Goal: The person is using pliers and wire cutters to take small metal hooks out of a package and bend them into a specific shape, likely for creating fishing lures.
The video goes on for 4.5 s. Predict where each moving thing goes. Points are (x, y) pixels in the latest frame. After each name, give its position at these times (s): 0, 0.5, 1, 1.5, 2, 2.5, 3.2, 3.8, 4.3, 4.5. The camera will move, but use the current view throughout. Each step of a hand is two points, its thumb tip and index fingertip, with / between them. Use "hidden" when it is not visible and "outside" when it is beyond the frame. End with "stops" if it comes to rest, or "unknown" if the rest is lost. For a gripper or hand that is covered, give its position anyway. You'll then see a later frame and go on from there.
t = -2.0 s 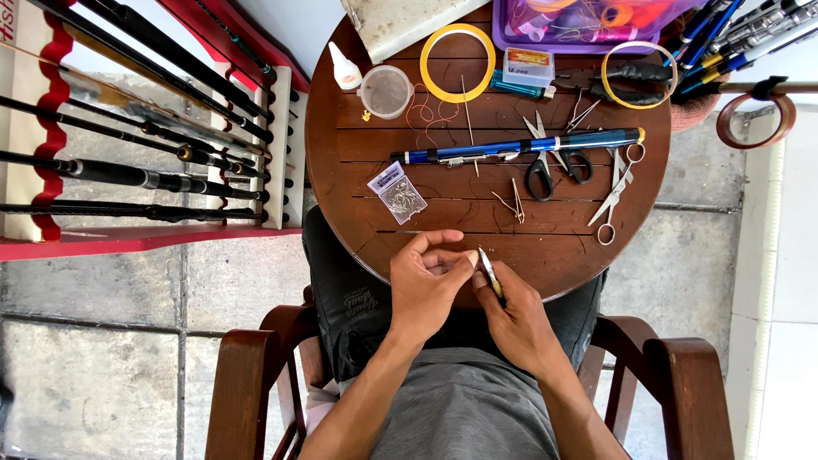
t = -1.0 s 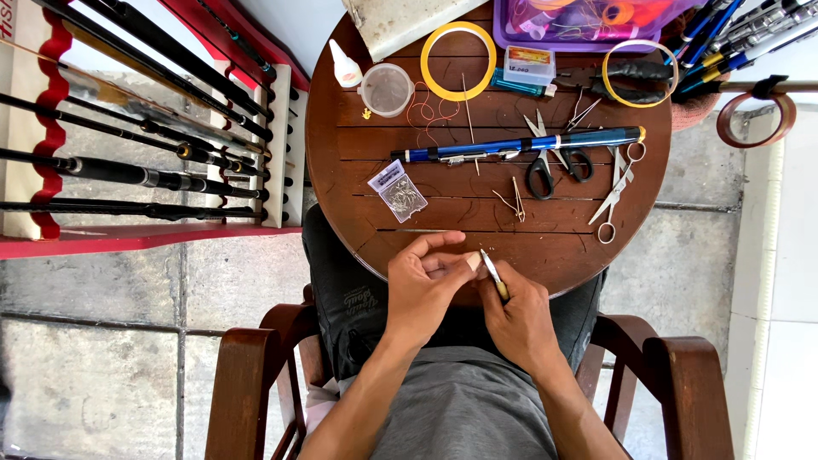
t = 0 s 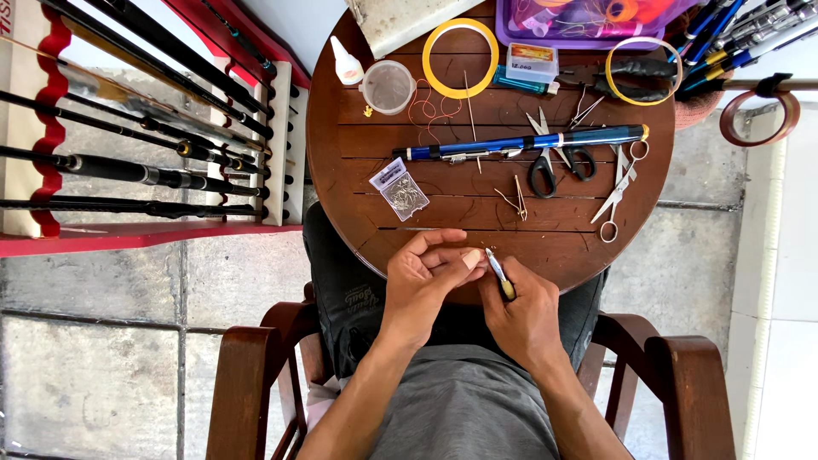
small black-handled cutting pliers: (501, 276) (431, 230) (409, 222) (408, 221) (412, 216) (491, 219) (557, 247) (559, 249) (550, 248) (547, 247)
small metal hook: (487, 252) (420, 208) (402, 197) (399, 195) (402, 191) (418, 201) (492, 248) hidden hidden hidden
left hand: (475, 256)/(465, 234) (421, 208)/(424, 207) (402, 196)/(403, 198) (401, 195)/(401, 198) (403, 191)/(403, 194) (420, 204)/(419, 204) (485, 251)/(492, 247) (491, 259)/(492, 237) (395, 205)/(396, 189) (394, 199)/(395, 185)
right hand: (486, 272)/(493, 292) (406, 238)/(426, 256) (378, 232)/(404, 242) (379, 233)/(400, 240) (389, 226)/(401, 236) (469, 227)/(474, 243) (537, 247)/(537, 267) (538, 250)/(539, 270) (527, 250)/(529, 270) (524, 250)/(525, 267)

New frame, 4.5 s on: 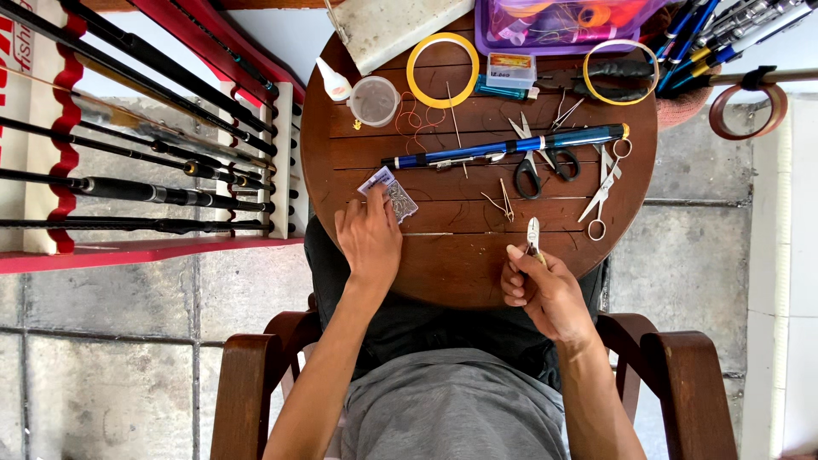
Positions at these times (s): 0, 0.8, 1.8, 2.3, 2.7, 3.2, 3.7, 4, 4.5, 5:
small black-handled cutting pliers: (533, 244) (519, 247) (421, 193) (433, 187) (432, 190) (416, 228) stops
right hand: (511, 248)/(513, 265) (496, 252)/(500, 266) (396, 207)/(392, 192) (395, 200)/(401, 189) (395, 200)/(402, 193) (397, 224)/(393, 241) (397, 231)/(394, 239) (396, 231)/(400, 245) stops

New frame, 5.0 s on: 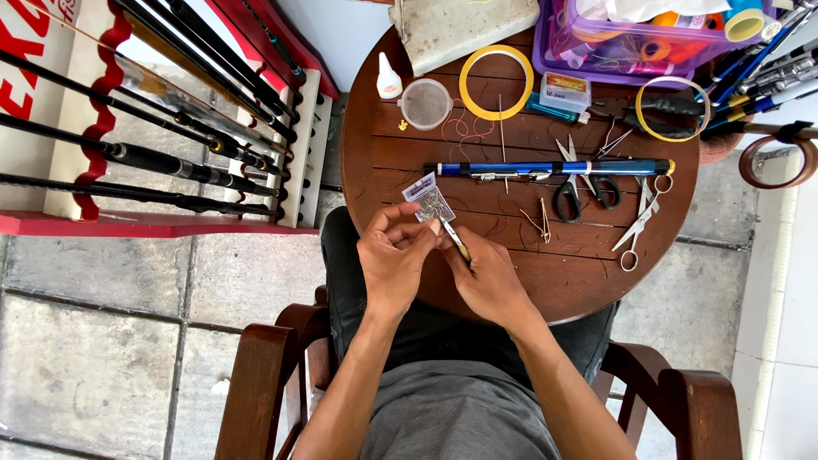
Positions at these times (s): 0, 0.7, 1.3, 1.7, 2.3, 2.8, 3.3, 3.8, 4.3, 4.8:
small black-handled cutting pliers: (459, 244) (465, 245) (464, 243) (443, 240) (434, 233) (435, 233) (438, 232) (447, 239) (586, 255) (593, 269)
small metal hook: (441, 220) (447, 222) (447, 220) (437, 216) (430, 208) (431, 208) (431, 205) (425, 206) (507, 267) hidden
left hand: (436, 227)/(419, 206) (433, 223)/(423, 208) (438, 224)/(427, 207) (439, 214)/(435, 212) (433, 204)/(430, 207) (432, 206)/(430, 208) (426, 203)/(431, 210) (425, 207)/(428, 207) (497, 267)/(502, 266) (516, 278)/(514, 268)
right hand: (442, 241)/(445, 256) (455, 245)/(464, 263) (449, 241)/(463, 261) (419, 247)/(440, 263) (407, 241)/(430, 252) (408, 245)/(431, 253) (416, 244)/(430, 250) (435, 231)/(436, 245) (579, 261)/(536, 247) (591, 274)/(551, 258)

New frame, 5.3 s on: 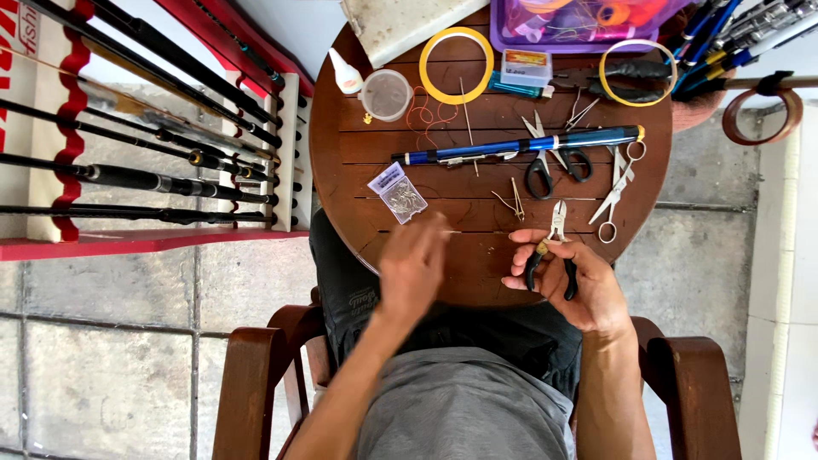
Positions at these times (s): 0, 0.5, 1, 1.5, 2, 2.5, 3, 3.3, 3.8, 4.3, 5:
small black-handled cutting pliers: (556, 238) (542, 240) (531, 237) (477, 207) (435, 190) (429, 197) (418, 197) (420, 194) (434, 190) (445, 189) (455, 187)
left hand: (447, 233)/(443, 216) (397, 208)/(394, 192) (397, 199)/(393, 189) (400, 199)/(389, 195) (400, 197)/(388, 196) (401, 197)/(387, 195) (400, 196)/(388, 195) (397, 196)/(389, 195) (400, 216)/(393, 199) (400, 215)/(385, 195) (400, 208)/(386, 190)
right hand: (553, 244)/(515, 233) (539, 246)/(505, 236) (525, 244)/(492, 234) (460, 214)/(441, 212) (412, 204)/(408, 190) (413, 205)/(409, 191) (408, 202)/(406, 193) (409, 200)/(406, 188) (413, 206)/(414, 184) (415, 208)/(418, 181) (418, 204)/(423, 181)

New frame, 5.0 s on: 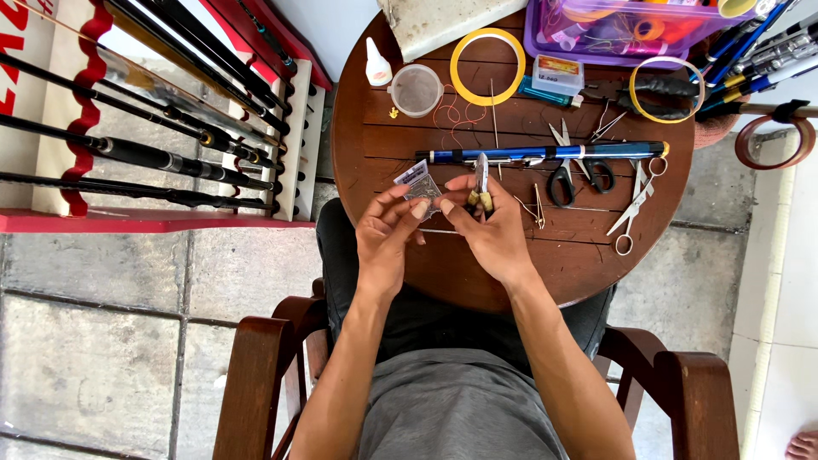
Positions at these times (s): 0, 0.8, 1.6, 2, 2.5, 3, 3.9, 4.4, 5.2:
small black-handled cutting pliers: (482, 192) (481, 191) (482, 192) (484, 197) (454, 234) (449, 237) (452, 238) stops
right hand: (443, 206)/(450, 183) (440, 203)/(454, 184) (445, 205)/(461, 190) (452, 199)/(450, 194) (437, 232)/(425, 233) (435, 236)/(426, 236) (437, 236)/(429, 237) (437, 235)/(440, 249) (445, 235)/(452, 254)

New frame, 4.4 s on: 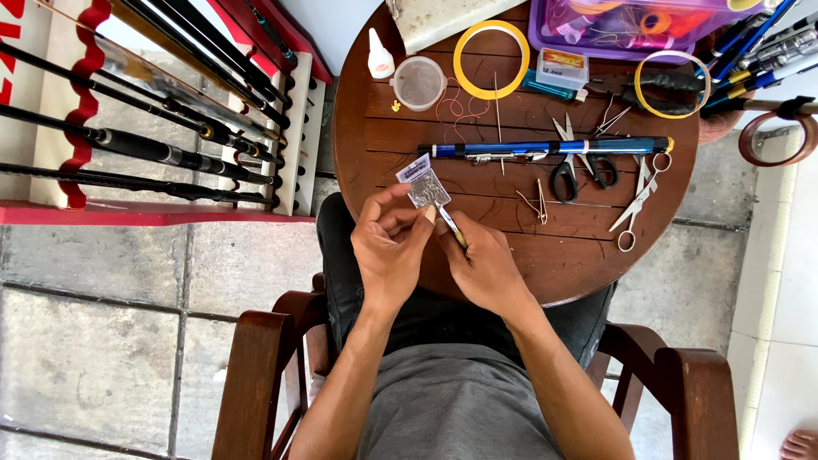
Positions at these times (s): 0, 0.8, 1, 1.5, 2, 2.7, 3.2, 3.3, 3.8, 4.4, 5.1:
small black-handled cutting pliers: (455, 231) (460, 233) (460, 233) (440, 222) (432, 218) (433, 218) (436, 213) (441, 216) (601, 223) (600, 229) (583, 229)
small metal hook: (436, 204) (438, 206) (438, 206) (432, 195) (425, 190) (424, 187) (426, 183) (422, 183) (510, 251) hidden hidden
left hand: (430, 213)/(409, 188) (428, 212)/(414, 189) (427, 212)/(413, 189) (433, 194)/(433, 193) (428, 188)/(424, 192) (427, 187)/(423, 188) (424, 185)/(426, 190) (424, 188)/(426, 193) (500, 256)/(506, 254) (489, 262)/(506, 245) (418, 198)/(419, 175)
right hand: (439, 230)/(442, 243) (447, 230)/(454, 249) (447, 229)/(454, 250) (412, 224)/(430, 246) (401, 223)/(423, 235) (403, 227)/(419, 229) (415, 219)/(421, 228) (423, 219)/(423, 229) (579, 222)/(555, 221) (581, 231)/(558, 229) (562, 229)/(542, 229)

